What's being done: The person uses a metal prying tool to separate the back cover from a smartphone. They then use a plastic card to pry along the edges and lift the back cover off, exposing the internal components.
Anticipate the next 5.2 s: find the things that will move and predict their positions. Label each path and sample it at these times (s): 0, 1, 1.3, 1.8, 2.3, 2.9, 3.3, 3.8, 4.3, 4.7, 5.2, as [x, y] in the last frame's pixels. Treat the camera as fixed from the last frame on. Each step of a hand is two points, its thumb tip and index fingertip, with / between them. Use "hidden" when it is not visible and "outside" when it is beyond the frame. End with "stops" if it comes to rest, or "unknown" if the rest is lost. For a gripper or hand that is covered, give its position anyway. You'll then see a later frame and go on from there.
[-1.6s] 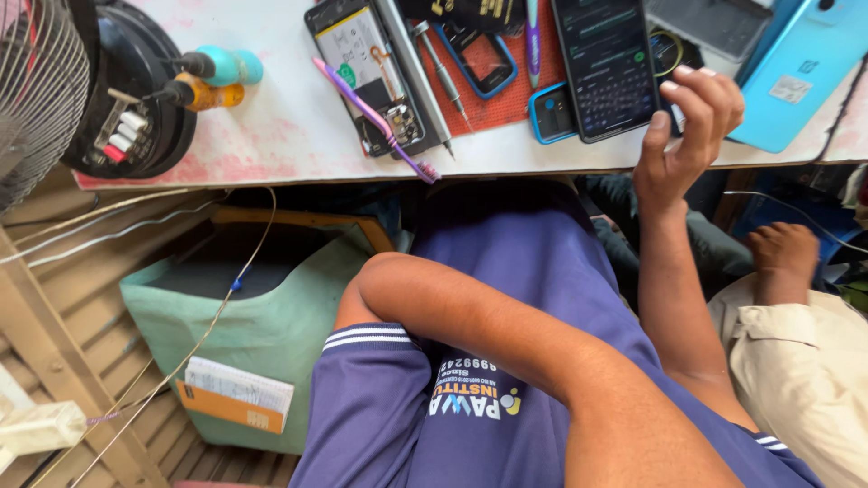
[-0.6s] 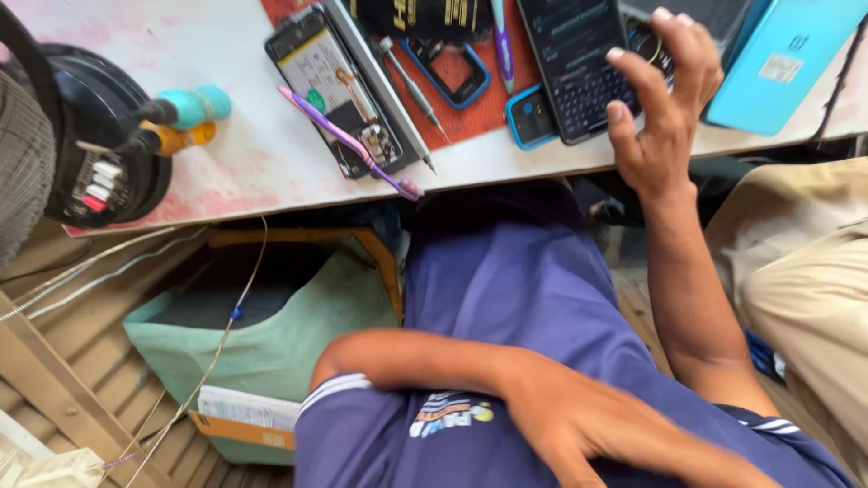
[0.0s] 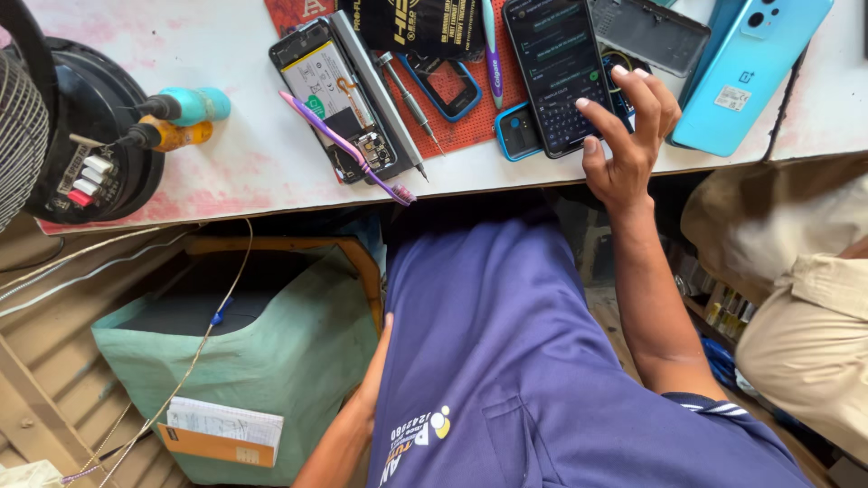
right hand: [584, 135]/[581, 106] [609, 156]/[599, 143] [605, 145]/[600, 126] [618, 147]/[617, 134] [609, 143]/[609, 132] [564, 170]/[569, 148] [608, 143]/[606, 135] [595, 152]/[593, 143] [554, 177]/[550, 154] [581, 161]/[575, 142] [607, 161]/[600, 147]

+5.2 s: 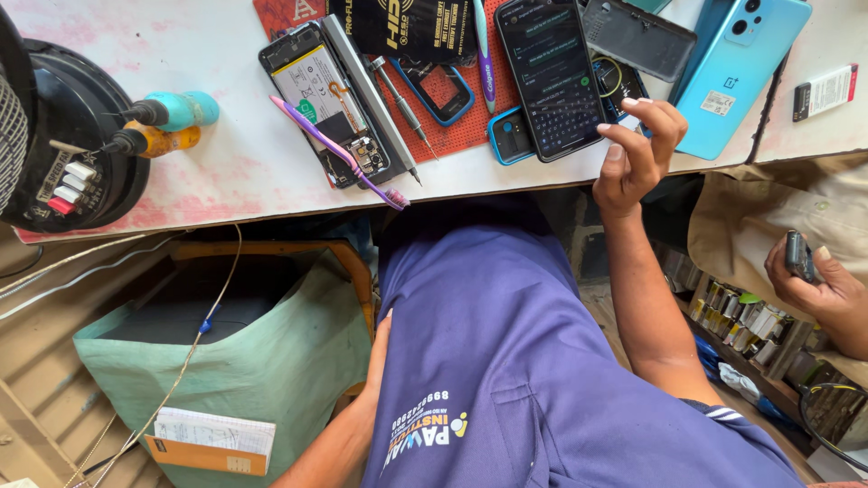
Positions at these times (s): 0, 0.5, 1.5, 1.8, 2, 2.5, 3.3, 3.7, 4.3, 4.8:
right hand: [609, 144]/[601, 130] [607, 139]/[621, 117] [555, 163]/[561, 117] [577, 154]/[576, 120] [589, 140]/[587, 123] [576, 144]/[570, 128] [567, 141]/[574, 95] [567, 143]/[573, 94] [582, 147]/[584, 100] [598, 137]/[595, 126]

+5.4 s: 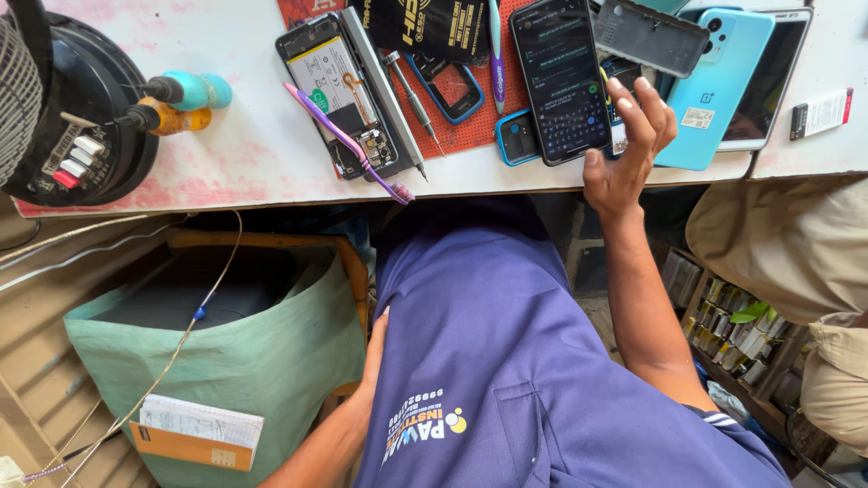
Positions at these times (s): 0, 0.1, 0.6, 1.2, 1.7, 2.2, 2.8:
left hand: [387, 318]/[428, 321] [386, 318]/[427, 321] [384, 318]/[424, 320] [417, 283]/[468, 285] [385, 290]/[438, 292] [404, 282]/[448, 283] [440, 284]/[471, 280]
right hand: [587, 142]/[615, 101] [578, 144]/[615, 94] [606, 139]/[643, 108] [595, 163]/[618, 143] [524, 137]/[598, 83] [523, 124]/[595, 51] [535, 133]/[594, 53]

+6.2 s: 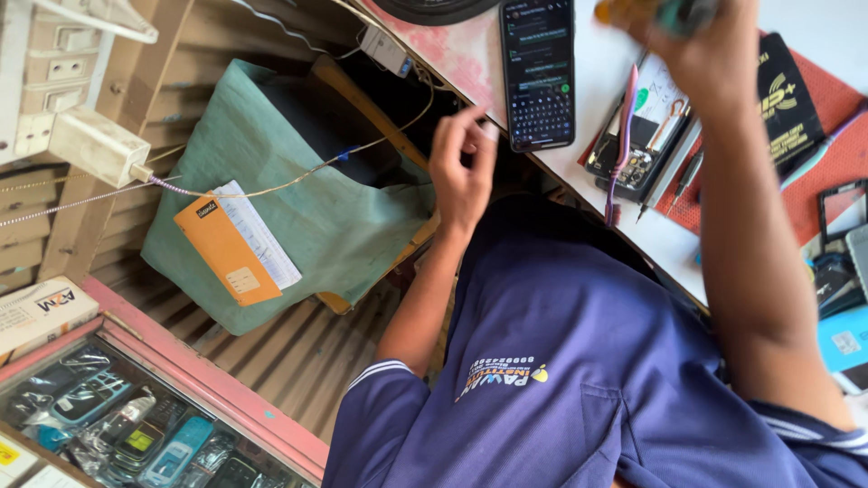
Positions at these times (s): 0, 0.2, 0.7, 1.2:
teal needle-tip bottle: hidden [581, 146] [489, 69] [471, 69]
orange needle-tip bottle: hidden [540, 141] [437, 53] [444, 38]
left hand: [493, 128]/[488, 103] [528, 178]/[500, 128] [454, 57]/[415, 22] [462, 40]/outside

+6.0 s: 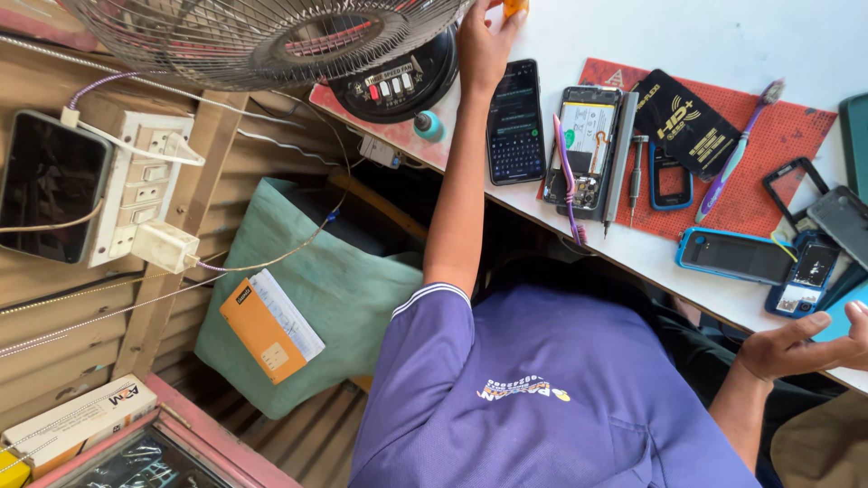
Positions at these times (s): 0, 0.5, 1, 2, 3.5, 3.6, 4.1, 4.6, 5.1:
light blue OnePlus phone: [844, 316] [844, 316] [844, 316] [844, 316] outside outside outside outside outside

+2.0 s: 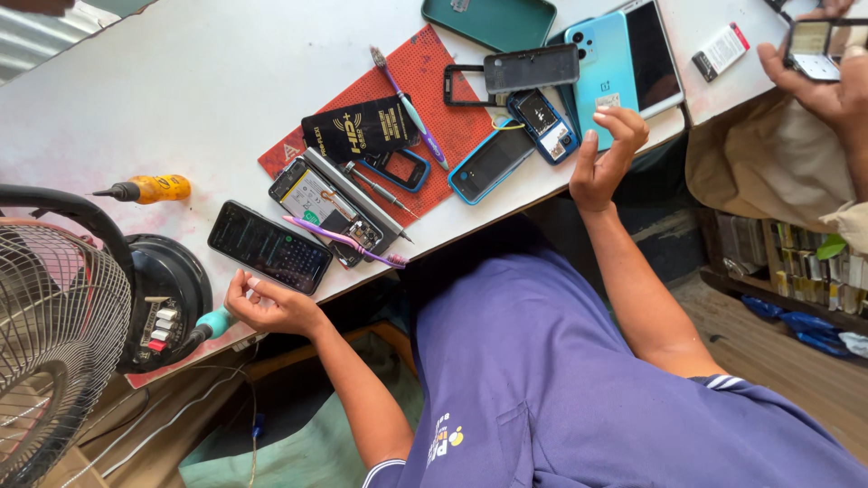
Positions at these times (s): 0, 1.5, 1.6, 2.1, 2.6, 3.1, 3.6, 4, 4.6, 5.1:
light blue OnePlus phone: [604, 81] [631, 176] [613, 176] [589, 181] [654, 96] [593, 84] [585, 86] [551, 131] stops
pink and purple toothbrush: [345, 240] [345, 240] [345, 240] [345, 240] [345, 240] [345, 240] [345, 240] [345, 240] [342, 226] [423, 165]
left hand: [248, 279]/[239, 272] [251, 281]/[246, 272] [250, 280]/[245, 272] [251, 279]/[246, 273] [255, 277]/[251, 269] [258, 277]/[252, 267] [258, 275]/[252, 265] [252, 275]/[242, 266] [246, 257]/[220, 258] [266, 278]/[255, 271]
right hand: [589, 128]/[597, 112] [652, 186]/[566, 161] [649, 198]/[539, 158] [634, 213]/[516, 164] [665, 88]/[680, 50] [602, 82]/[619, 40] [588, 112]/[609, 71] [393, 240]/[372, 215] [375, 236]/[355, 219] [452, 184]/[434, 164]

